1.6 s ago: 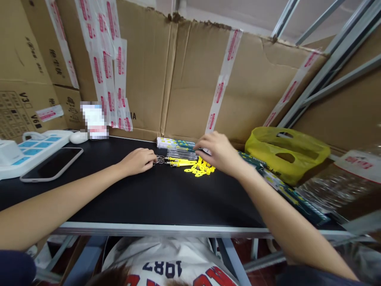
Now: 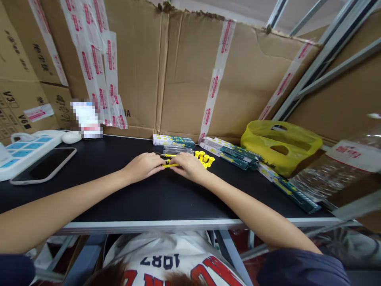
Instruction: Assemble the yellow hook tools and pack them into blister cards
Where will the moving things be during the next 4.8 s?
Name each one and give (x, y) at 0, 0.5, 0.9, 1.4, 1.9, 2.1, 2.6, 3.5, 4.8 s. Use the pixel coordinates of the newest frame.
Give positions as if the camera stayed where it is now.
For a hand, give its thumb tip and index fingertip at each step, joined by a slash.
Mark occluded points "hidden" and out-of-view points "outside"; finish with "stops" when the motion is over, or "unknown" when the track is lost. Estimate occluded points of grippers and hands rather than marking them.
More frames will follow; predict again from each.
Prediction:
yellow hook tool shaft: (170, 165) (166, 166) (166, 164) (163, 167) (163, 167) (163, 167) (165, 166) (163, 168) (160, 169)
yellow plastic slider grip: hidden hidden hidden (198, 157) (197, 157) (197, 156) (180, 164) (175, 167) (168, 169)
right hand: (171, 168)/(171, 166) (175, 167)/(177, 166) (194, 155)/(194, 156) (200, 163)/(201, 162) (197, 164)/(200, 163) (198, 163)/(201, 162) (181, 166)/(180, 164) (176, 172)/(179, 163) (172, 169)/(175, 171)

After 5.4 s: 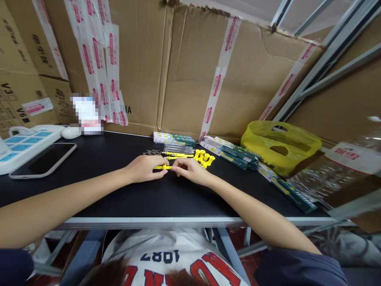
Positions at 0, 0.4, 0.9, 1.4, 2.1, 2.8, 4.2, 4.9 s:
yellow hook tool shaft: (161, 168) (163, 168) (149, 148) (146, 151) (147, 153) (149, 154) (149, 151) (156, 157)
metal wire clip: hidden hidden hidden hidden hidden hidden (157, 156) (165, 168)
left hand: (164, 171)/(167, 168) (167, 170)/(170, 168) (150, 151)/(149, 152) (147, 155)/(146, 155) (146, 155)/(147, 156) (146, 156)/(146, 156) (147, 153)/(147, 153) (154, 159)/(155, 159)
right hand: (171, 168)/(175, 173) (171, 167)/(175, 173) (179, 163)/(178, 165) (178, 165)/(175, 165) (177, 167)/(173, 164) (177, 167)/(173, 164) (177, 167)/(173, 165) (172, 170)/(169, 168)

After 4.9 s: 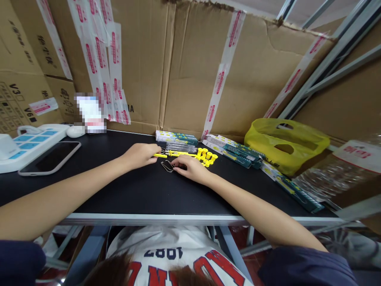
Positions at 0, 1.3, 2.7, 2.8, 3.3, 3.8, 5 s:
yellow hook tool shaft: (159, 156) (166, 165) (167, 169) stops
left hand: (156, 158)/(157, 157) (172, 167)/(169, 168) (166, 170)/(166, 177) (166, 170)/(165, 177) (166, 171)/(163, 177) (166, 168)/(164, 175) (165, 169)/(166, 175)
right hand: (175, 169)/(171, 166) (171, 163)/(176, 164) (173, 170)/(176, 172) (172, 170)/(176, 171) (171, 170)/(177, 172) (173, 168)/(179, 171) (171, 168)/(174, 170)

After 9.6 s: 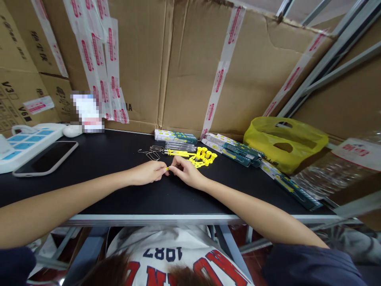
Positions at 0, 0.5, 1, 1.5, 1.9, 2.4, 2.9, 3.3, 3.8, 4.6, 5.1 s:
metal wire clip: hidden hidden hidden hidden hidden (133, 189) (137, 188) (139, 190) (141, 191) hidden hidden
left hand: (168, 169)/(166, 177) (171, 170)/(165, 175) (169, 171)/(166, 177) (167, 170)/(166, 177) (166, 171)/(166, 172) (168, 172)/(166, 172) (171, 174)/(168, 173) (170, 171)/(168, 171) (170, 166)/(168, 167) (174, 169)/(169, 164) (171, 166)/(164, 170)

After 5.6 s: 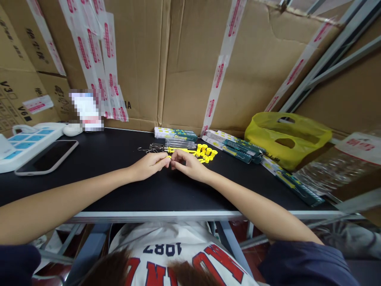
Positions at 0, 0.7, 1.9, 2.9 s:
yellow hook tool shaft: (168, 158) (169, 162) (164, 147) (159, 168)
yellow plastic slider grip: hidden hidden (172, 153) (155, 177)
metal wire clip: hidden hidden (149, 134) (170, 147)
left hand: (170, 159)/(165, 168) (167, 165)/(165, 167) (164, 142)/(164, 141) (171, 154)/(174, 158)
right hand: (171, 163)/(172, 165) (177, 168)/(172, 163) (174, 154)/(176, 159) (174, 153)/(169, 151)

